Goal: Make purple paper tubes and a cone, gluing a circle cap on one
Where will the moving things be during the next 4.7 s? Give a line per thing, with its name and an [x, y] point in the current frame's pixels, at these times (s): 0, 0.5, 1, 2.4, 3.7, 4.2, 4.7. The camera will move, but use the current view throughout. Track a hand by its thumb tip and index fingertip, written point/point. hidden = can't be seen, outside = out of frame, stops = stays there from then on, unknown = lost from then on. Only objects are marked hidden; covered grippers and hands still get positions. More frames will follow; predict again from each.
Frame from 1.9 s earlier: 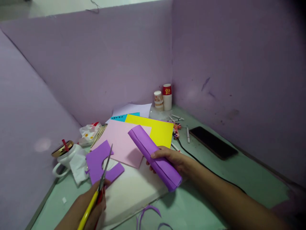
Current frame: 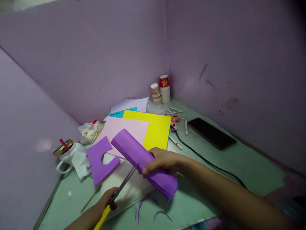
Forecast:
purple paper tube: [145, 163] [146, 164] [142, 187] [142, 146] [187, 107] [187, 113] [186, 117]
red and yellow scissors: [113, 199] [82, 194] [89, 174] [102, 196] [105, 180] stops
small paper cup: [155, 90] [155, 90] [155, 90] [155, 90] [155, 90] [156, 88] [154, 78]
left hand: [111, 208]/[118, 195] [95, 189]/[94, 184] [112, 165]/[100, 158] [102, 215]/[108, 185] [142, 114]/[140, 111] [161, 83]/[158, 82] [155, 67]/[151, 66]
right hand: [143, 176]/[140, 165] [142, 172]/[139, 164] [140, 206]/[137, 191] [142, 160]/[142, 152] [183, 107]/[179, 111] unknown

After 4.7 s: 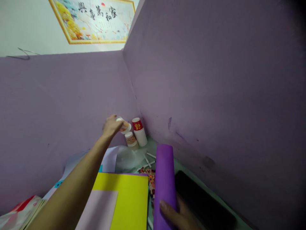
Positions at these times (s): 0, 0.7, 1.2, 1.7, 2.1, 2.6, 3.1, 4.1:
purple paper tube: [165, 187] outside outside outside outside outside outside outside
small paper cup: [124, 126] outside outside outside hidden hidden hidden hidden
left hand: [123, 116]/[120, 114] outside outside unknown
right hand: [161, 199]/[159, 185] outside outside outside outside outside outside outside

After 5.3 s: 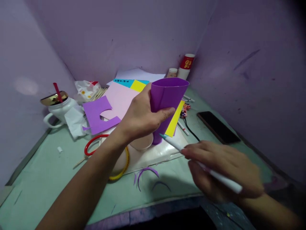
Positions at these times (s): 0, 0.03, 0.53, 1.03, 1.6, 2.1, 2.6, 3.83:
purple paper tube: [166, 107] [165, 108] [166, 107] [166, 107] [166, 107] [140, 99] [159, 115] [171, 110]
white marker pen: [201, 163] [195, 163] [177, 156] [174, 155] [175, 156] [206, 94] [187, 101] [187, 101]
left hand: [174, 110]/[166, 91] [174, 110]/[166, 91] [174, 109]/[167, 92] [173, 109]/[167, 90] [173, 109]/[166, 92] [140, 77]/[129, 74] [152, 84]/[144, 84] [102, 161]/[108, 146]
right hand: [195, 164]/[183, 154] [189, 164]/[178, 155] [172, 153]/[161, 151] [169, 152]/[162, 147] [169, 155]/[161, 149] [202, 102]/[198, 93] [190, 97]/[187, 94] [175, 108]/[165, 113]

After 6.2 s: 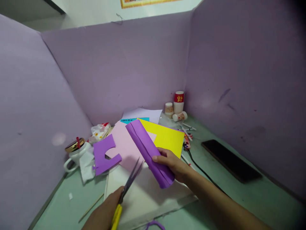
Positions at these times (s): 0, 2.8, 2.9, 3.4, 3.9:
purple paper tube: [150, 154] [144, 162] [144, 162] [142, 168] [141, 167]
red and yellow scissors: [122, 195] [122, 207] [122, 207] [123, 205] [124, 202]
left hand: [121, 198]/[125, 192] [127, 204]/[137, 214] [128, 206]/[138, 208] [125, 212]/[133, 192] [125, 208]/[133, 195]
right hand: [152, 159]/[150, 156] [149, 173]/[143, 158] [149, 173]/[143, 158] [145, 180]/[140, 158] [144, 177]/[142, 170]

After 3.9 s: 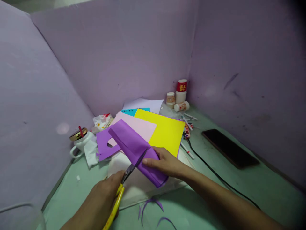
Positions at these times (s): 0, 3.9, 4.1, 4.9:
purple paper tube: [140, 153] [156, 170] [155, 161] [148, 154]
red and yellow scissors: [122, 182] hidden [125, 161] [120, 159]
right hand: [142, 162]/[141, 156] [147, 171]/[145, 163] [149, 162]/[146, 154] [144, 164]/[146, 140]

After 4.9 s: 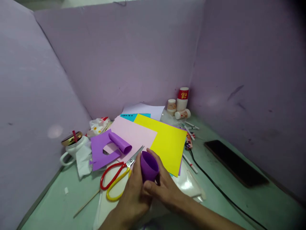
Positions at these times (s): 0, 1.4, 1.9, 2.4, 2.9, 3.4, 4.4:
purple paper tube: [149, 167] [146, 165] [145, 166] [147, 166] [143, 177] [145, 177] [144, 172]
right hand: [144, 181]/[146, 150] [147, 170]/[151, 164] [146, 171]/[147, 171] [146, 166]/[148, 168] [142, 179]/[145, 185] [143, 178]/[146, 187] [145, 176]/[144, 170]

